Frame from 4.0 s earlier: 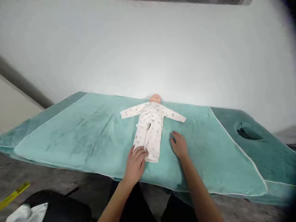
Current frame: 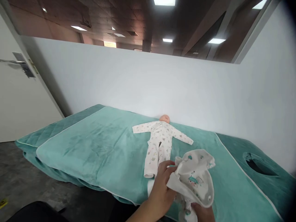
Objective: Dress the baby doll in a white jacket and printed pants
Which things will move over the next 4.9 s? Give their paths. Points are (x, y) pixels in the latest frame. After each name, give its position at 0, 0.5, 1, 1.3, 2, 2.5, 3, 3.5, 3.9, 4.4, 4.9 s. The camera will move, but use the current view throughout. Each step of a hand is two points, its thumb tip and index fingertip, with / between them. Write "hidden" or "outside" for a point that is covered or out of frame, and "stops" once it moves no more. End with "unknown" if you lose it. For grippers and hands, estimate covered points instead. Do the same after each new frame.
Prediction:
white baby clothes with teal print: (193, 179) (208, 159) (210, 162) stops
left hand: (180, 181)/(183, 168) (160, 139)/(162, 136) (160, 122)/(162, 121) (160, 123)/(163, 121) (161, 127)/(164, 126) (161, 127)/(165, 126) (161, 127)/(165, 126) (161, 128)/(165, 128) (159, 131)/(163, 132) stops

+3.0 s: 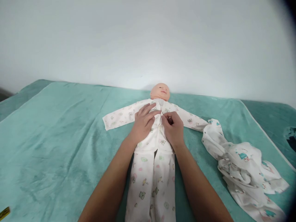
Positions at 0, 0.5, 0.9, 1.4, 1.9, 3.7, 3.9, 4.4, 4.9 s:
white baby jacket with pale print: (157, 126) (158, 125) (157, 123) (158, 122) (158, 123) (179, 127) (180, 126) (182, 122) (135, 126)
left hand: (153, 117)/(161, 112) (153, 118)/(162, 115) (150, 125)/(158, 125) (153, 130)/(158, 129) (152, 130)/(158, 130) (106, 117)/(108, 115) unknown
right hand: (163, 117)/(163, 119) (167, 115)/(166, 116) (155, 126)/(162, 132) (160, 134)/(164, 138) (163, 137)/(166, 143) (216, 116)/(208, 121) (175, 118)/(170, 116) (145, 123)/(142, 114) (130, 114)/(130, 110)

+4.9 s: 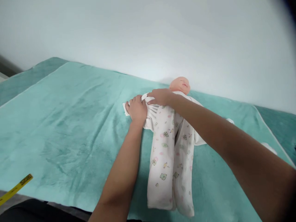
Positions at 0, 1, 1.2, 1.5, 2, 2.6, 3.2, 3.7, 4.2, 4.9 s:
baby doll: (174, 110) (176, 110) (178, 109) (178, 109) (171, 107) (164, 108) (163, 106) (163, 107) (166, 107) (166, 107)
white baby jacket with pale print: (151, 115) (151, 116) (154, 116) (199, 124) (198, 124) (204, 124) (197, 124) (197, 126) (210, 133) (210, 133)
left hand: (142, 100)/(143, 98) (145, 102)/(145, 95) (146, 103)/(145, 95) (159, 99)/(161, 89) (192, 112)/(195, 102) (188, 108)/(189, 104) (190, 102)/(191, 100) (199, 111)/(198, 104) (154, 102)/(154, 99) (157, 104)/(153, 110)
right hand: (149, 103)/(149, 99) (164, 98)/(162, 91) (195, 109)/(194, 102) (213, 115)/(208, 114) (216, 119)/(219, 125) (228, 112)/(224, 116) (219, 117)/(219, 117) (226, 112)/(223, 111) (184, 129)/(186, 112) (183, 122)/(184, 116)

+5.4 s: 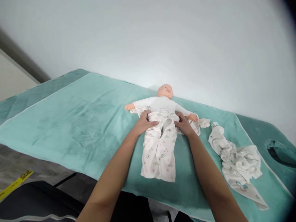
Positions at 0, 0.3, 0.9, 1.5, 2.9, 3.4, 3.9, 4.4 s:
printed baby pants: (160, 144) (161, 146) (163, 155) (164, 167) (153, 216) (144, 215) hidden (132, 143)
left hand: (157, 123)/(152, 116) (154, 119)/(150, 122) (154, 134)/(148, 139) (151, 153)/(148, 154) (137, 194)/(146, 156) (126, 174)/(140, 167) (158, 155)/(147, 117) (134, 134)/(133, 127)
right hand: (173, 122)/(174, 118) (176, 120)/(179, 125) (175, 137)/(178, 141) (177, 158)/(178, 160) (176, 175)/(165, 153) (180, 174)/(176, 165) (163, 136)/(168, 130) (163, 124)/(163, 118)

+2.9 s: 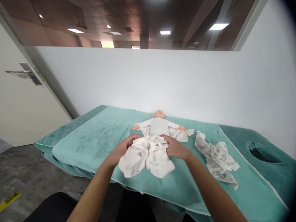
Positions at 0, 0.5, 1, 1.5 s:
printed baby pants: (147, 155) (144, 157) (147, 147) (139, 143)
left hand: (141, 149)/(144, 139) (136, 144)/(142, 143) (147, 132)/(144, 120) (139, 138)/(138, 135)
right hand: (160, 149)/(154, 139) (161, 147)/(160, 145) (148, 123)/(151, 123) (158, 132)/(158, 129)

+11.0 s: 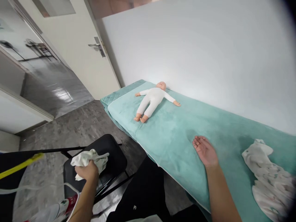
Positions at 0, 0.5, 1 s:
right hand: (200, 139)/(201, 138) (203, 144)/(204, 143) (280, 200)/(289, 193)

